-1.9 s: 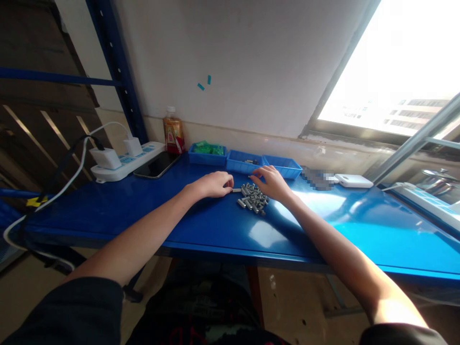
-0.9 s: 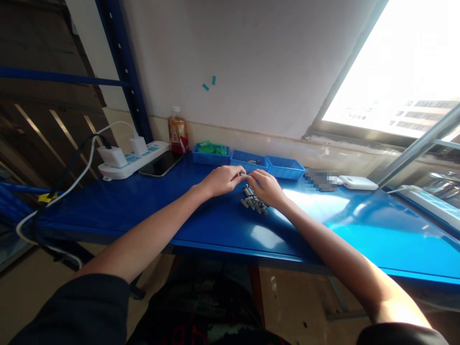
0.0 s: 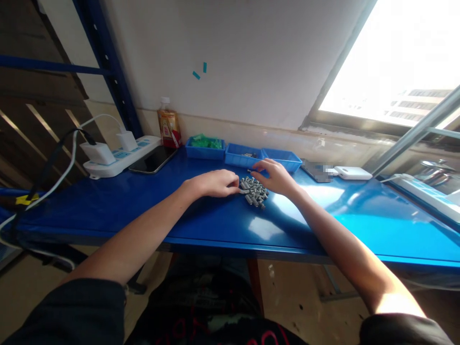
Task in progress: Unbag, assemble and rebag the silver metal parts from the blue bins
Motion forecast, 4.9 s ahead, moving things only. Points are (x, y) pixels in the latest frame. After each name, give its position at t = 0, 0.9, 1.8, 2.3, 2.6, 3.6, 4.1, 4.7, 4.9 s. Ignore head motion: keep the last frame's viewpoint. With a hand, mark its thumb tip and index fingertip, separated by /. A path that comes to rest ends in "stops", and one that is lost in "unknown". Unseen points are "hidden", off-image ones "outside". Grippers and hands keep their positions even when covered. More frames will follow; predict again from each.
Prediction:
silver hex coupling nut: (251, 171) (245, 169) (246, 172) (244, 170) (244, 170) (240, 172) (238, 173) (243, 169) (243, 169)
left hand: (241, 190)/(236, 191) (243, 174)/(243, 172) (241, 181)/(240, 182) (244, 176)/(244, 170) (241, 167)/(239, 174) (239, 171)/(240, 171) (239, 169)/(235, 179) (241, 169)/(242, 171) (241, 171)/(244, 170)
right hand: (253, 173)/(253, 169) (247, 170)/(247, 173) (246, 176)/(246, 171) (246, 169)/(248, 177) (243, 175)/(243, 169) (240, 178)/(243, 178) (242, 178)/(243, 180) (245, 169)/(244, 181) (245, 169)/(243, 179)

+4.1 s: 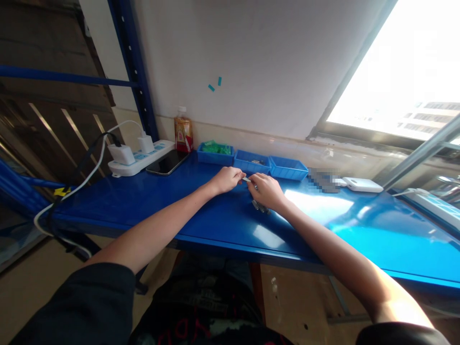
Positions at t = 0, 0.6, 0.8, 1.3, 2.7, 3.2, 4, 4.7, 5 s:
silver hex coupling nut: (245, 178) (251, 174) (250, 174) (252, 172) (249, 174) (249, 174) hidden hidden hidden
left hand: (246, 174)/(242, 183) (249, 174)/(250, 176) (248, 176)/(251, 175) (249, 175)/(253, 171) (248, 173)/(251, 177) (250, 177)/(249, 176) (250, 187)/(256, 181) stops
right hand: (249, 183)/(250, 185) (253, 174)/(251, 186) (252, 175)/(250, 184) (254, 173)/(255, 181) (250, 183)/(249, 186) (250, 170)/(251, 178) (285, 158)/(287, 156) (256, 183)/(252, 181) (254, 182)/(252, 183)

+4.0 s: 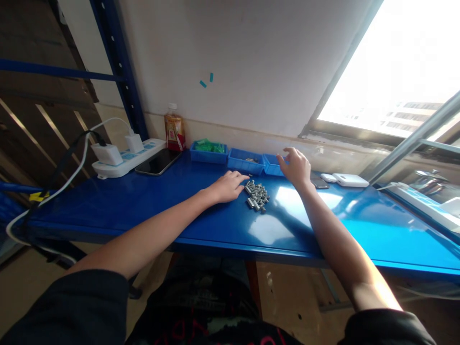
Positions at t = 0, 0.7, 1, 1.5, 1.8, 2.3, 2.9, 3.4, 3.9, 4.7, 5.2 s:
small silver screw: hidden hidden hidden (249, 177) (245, 178) (248, 179) (283, 160) hidden hidden hidden hidden
small silver screw: hidden hidden hidden hidden hidden hidden hidden hidden (252, 180) (251, 177) (283, 162)
left hand: (245, 186)/(250, 179) (246, 182)/(249, 179) (245, 183)/(248, 179) (243, 182)/(249, 179) (243, 182)/(249, 179) (249, 178)/(249, 174) (240, 185)/(252, 187) (245, 181)/(245, 180) (249, 183)/(251, 182) (251, 179)/(251, 184) (243, 185)/(247, 187)
right hand: (278, 156)/(280, 154) (250, 182)/(246, 180) (249, 181)/(246, 181) (252, 181)/(248, 181) (249, 186)/(244, 182) (252, 180)/(249, 180) (278, 166)/(283, 161) (251, 184)/(249, 179) (255, 179)/(254, 184) (254, 181)/(250, 178) (278, 166)/(281, 159)

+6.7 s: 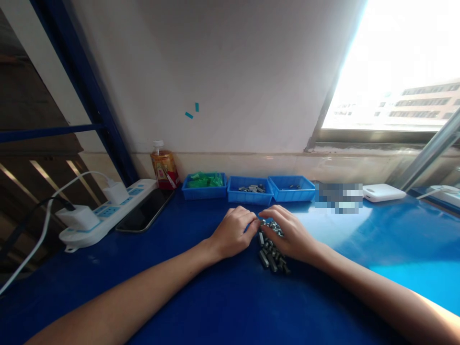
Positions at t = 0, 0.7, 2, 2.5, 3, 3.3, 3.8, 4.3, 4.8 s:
small silver screw: hidden hidden (261, 223) (259, 222) (258, 221) (260, 221) (259, 219) (265, 212) (255, 218)
left hand: (259, 223)/(257, 230) (259, 234)/(260, 232) (259, 225)/(262, 227) (255, 226)/(261, 228) (254, 225)/(259, 221) (259, 228)/(261, 221) (258, 219)/(253, 228) (258, 226)/(259, 229) (256, 222)/(255, 221)
right hand: (263, 226)/(260, 220) (278, 209)/(277, 207) (262, 226)/(262, 229) (260, 226)/(261, 231) (261, 227)/(259, 226) (265, 221)/(264, 227) (262, 228)/(262, 226) (268, 214)/(266, 218) (259, 225)/(257, 220)

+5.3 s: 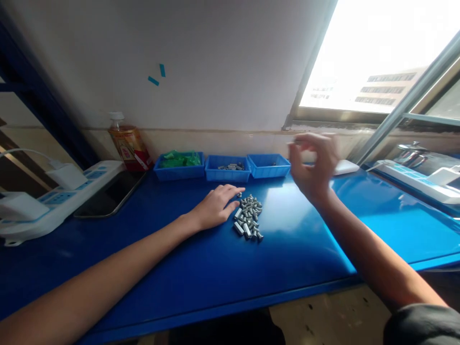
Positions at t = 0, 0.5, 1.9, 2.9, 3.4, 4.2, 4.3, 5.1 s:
small silver screw: (292, 144) (278, 169) hidden hidden hidden hidden hidden hidden
small silver screw: hidden hidden (239, 198) (238, 199) (236, 200) (238, 199) (238, 198) (277, 167)
left hand: (239, 202)/(245, 195) (235, 204)/(240, 199) (237, 202)/(237, 197) (238, 204)/(237, 202) (237, 199)/(233, 210) (237, 205)/(235, 210) (236, 203)/(234, 212) (237, 211)/(244, 210)
right hand: (281, 163)/(282, 157) (279, 169)/(280, 171) (243, 198)/(244, 201) (243, 198)/(242, 202) (240, 206)/(238, 205) (239, 203)/(242, 205) (240, 205)/(239, 202) (282, 167)/(275, 168)

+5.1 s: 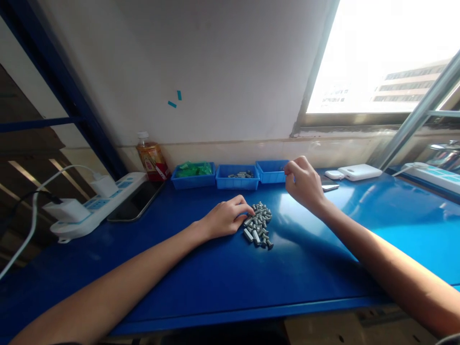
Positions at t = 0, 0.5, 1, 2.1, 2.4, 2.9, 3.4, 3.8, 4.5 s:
left hand: (246, 215)/(253, 215) (245, 208)/(242, 207) (247, 204)/(241, 203) (245, 201)/(241, 214) (246, 205)/(246, 212) (247, 214)/(255, 210) (243, 210)/(247, 212) (244, 201)/(244, 194) (241, 211)/(253, 202)
right hand: (290, 172)/(284, 173) (251, 205)/(256, 204) (248, 209)/(247, 208) (247, 209)/(246, 207) (256, 202)/(255, 204) (288, 168)/(296, 155) (255, 206)/(254, 197) (248, 211)/(247, 207) (253, 200)/(257, 209)

